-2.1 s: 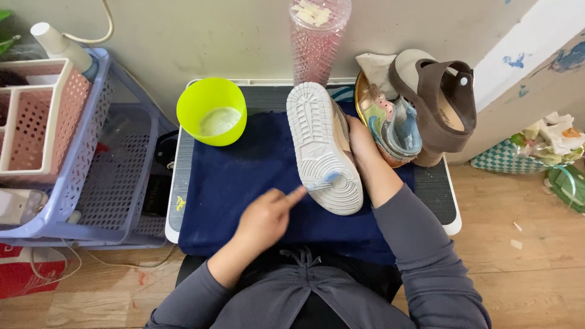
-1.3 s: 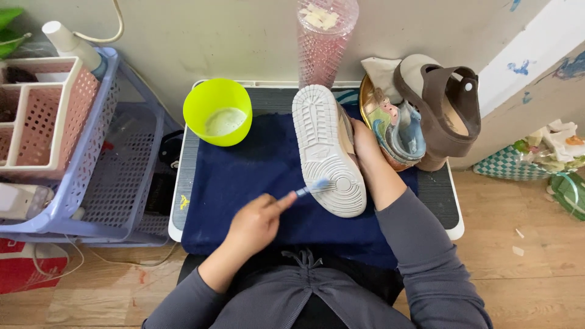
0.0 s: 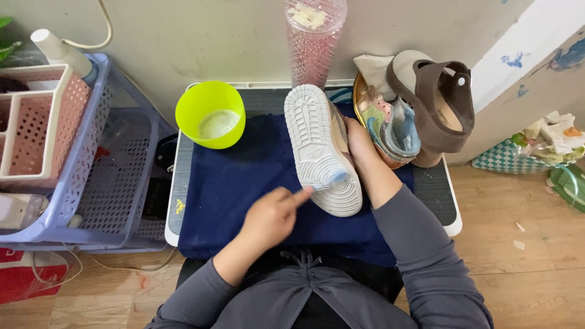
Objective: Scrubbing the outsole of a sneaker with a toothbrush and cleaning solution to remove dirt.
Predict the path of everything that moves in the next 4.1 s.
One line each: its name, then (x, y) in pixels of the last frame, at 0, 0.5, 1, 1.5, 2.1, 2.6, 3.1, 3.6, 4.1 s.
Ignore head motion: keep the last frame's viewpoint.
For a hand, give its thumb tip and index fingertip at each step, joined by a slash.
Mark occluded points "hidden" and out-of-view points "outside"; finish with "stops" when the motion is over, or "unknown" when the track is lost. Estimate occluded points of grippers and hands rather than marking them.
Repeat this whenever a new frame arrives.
blue and white toothbrush: (318, 186) (312, 173) (320, 180) (292, 173) (277, 178) (279, 185) (280, 182) (290, 181) (287, 189)
left hand: (293, 208)/(310, 192) (291, 197)/(306, 182) (294, 200)/(311, 185) (272, 197)/(286, 180) (257, 201)/(272, 184) (255, 205)/(272, 189) (256, 201)/(273, 185) (266, 203)/(282, 187) (262, 208)/(280, 194)

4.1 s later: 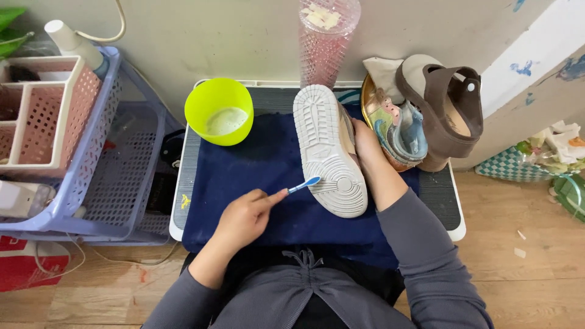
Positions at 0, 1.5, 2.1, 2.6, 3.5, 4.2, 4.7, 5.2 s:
blue and white toothbrush: (293, 189) (312, 195) (330, 193) (315, 169) (297, 178) (295, 192) (283, 192) (290, 192)
left hand: (267, 207)/(287, 194) (285, 213)/(305, 199) (301, 212)/(322, 198) (293, 196)/(309, 179) (274, 200)/(291, 183) (269, 211)/(288, 197) (256, 206)/(275, 195) (261, 203)/(281, 195)

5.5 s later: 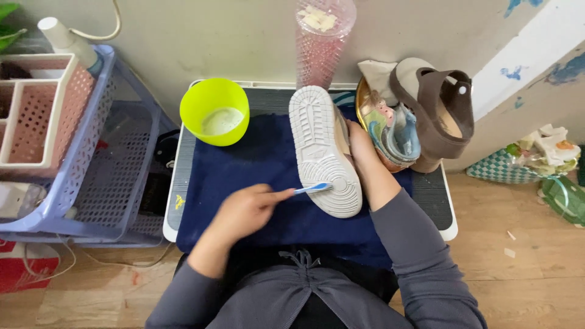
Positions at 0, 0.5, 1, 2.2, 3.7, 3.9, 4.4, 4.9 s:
white-soled sneaker: (324, 152) (322, 152) (326, 162) (340, 122) (334, 126) (331, 125) stops
blue and white toothbrush: (300, 191) (271, 174) (282, 196) (246, 152) (319, 140) (322, 140) (304, 125) (315, 141)
left hand: (274, 203)/(292, 194) (262, 195)/(269, 177) (268, 214)/(280, 200) (229, 180)/(238, 159) (298, 169)/(311, 150) (302, 175)/(315, 150) (286, 155)/(297, 128) (293, 164)/(307, 145)
right hand: (340, 117)/(337, 126) (345, 119)/(338, 126) (337, 125)/(328, 131) (350, 136)/(333, 138) (359, 122)/(352, 102) (358, 122)/(348, 113) (362, 121)/(351, 115) (358, 126)/(349, 131)

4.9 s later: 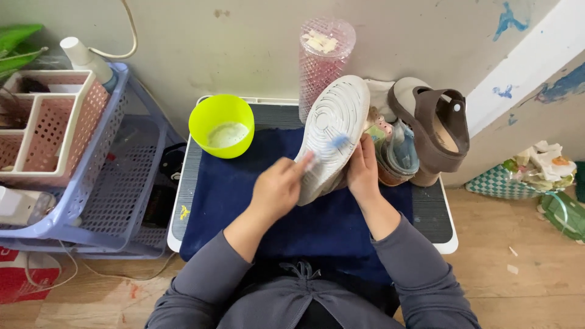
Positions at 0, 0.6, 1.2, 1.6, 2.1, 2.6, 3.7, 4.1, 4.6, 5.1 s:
blue and white toothbrush: (319, 154) (323, 129) (313, 125) (302, 118) (323, 141) (319, 140) (325, 145) (304, 124) (318, 138) (298, 114)
left hand: (298, 177)/(312, 158) (298, 158)/(314, 133) (291, 151)/(306, 130) (281, 143)/(296, 122) (296, 159)/(314, 144) (293, 159)/(310, 142) (299, 163)/(316, 149) (284, 148)/(298, 128) (296, 158)/(310, 141) (281, 142)/(292, 120)
right hand: (361, 141)/(352, 146) (365, 140)/(356, 143) (359, 138)/(355, 124) (357, 140)/(355, 125) (359, 141)/(357, 124) (363, 140)/(360, 125) (363, 139)/(362, 122) (362, 140)/(360, 122) (360, 141)/(352, 136) (359, 143)/(350, 142)

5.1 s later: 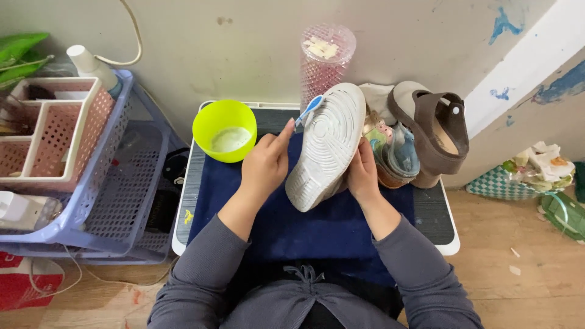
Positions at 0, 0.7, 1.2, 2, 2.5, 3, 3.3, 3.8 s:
white-soled sneaker: (326, 147) (324, 151) (327, 148) (339, 144) (338, 146) (330, 148) stops
blue and white toothbrush: (300, 118) (307, 127) (313, 136) (314, 136) (311, 132) (303, 125) stops
left hand: (283, 146)/(294, 124) (286, 151)/(300, 130) (289, 156)/(306, 139) (292, 155)/(307, 138) (290, 153)/(304, 135) (283, 150)/(297, 131) (283, 149)/(296, 131) (281, 148)/(292, 127)
right hand: (360, 145)/(351, 145) (354, 147)/(350, 130) (356, 144)/(355, 127) (364, 140)/(367, 123) (363, 142)/(366, 124) (357, 147)/(356, 132) (357, 147)/(356, 130) (354, 147)/(350, 128)

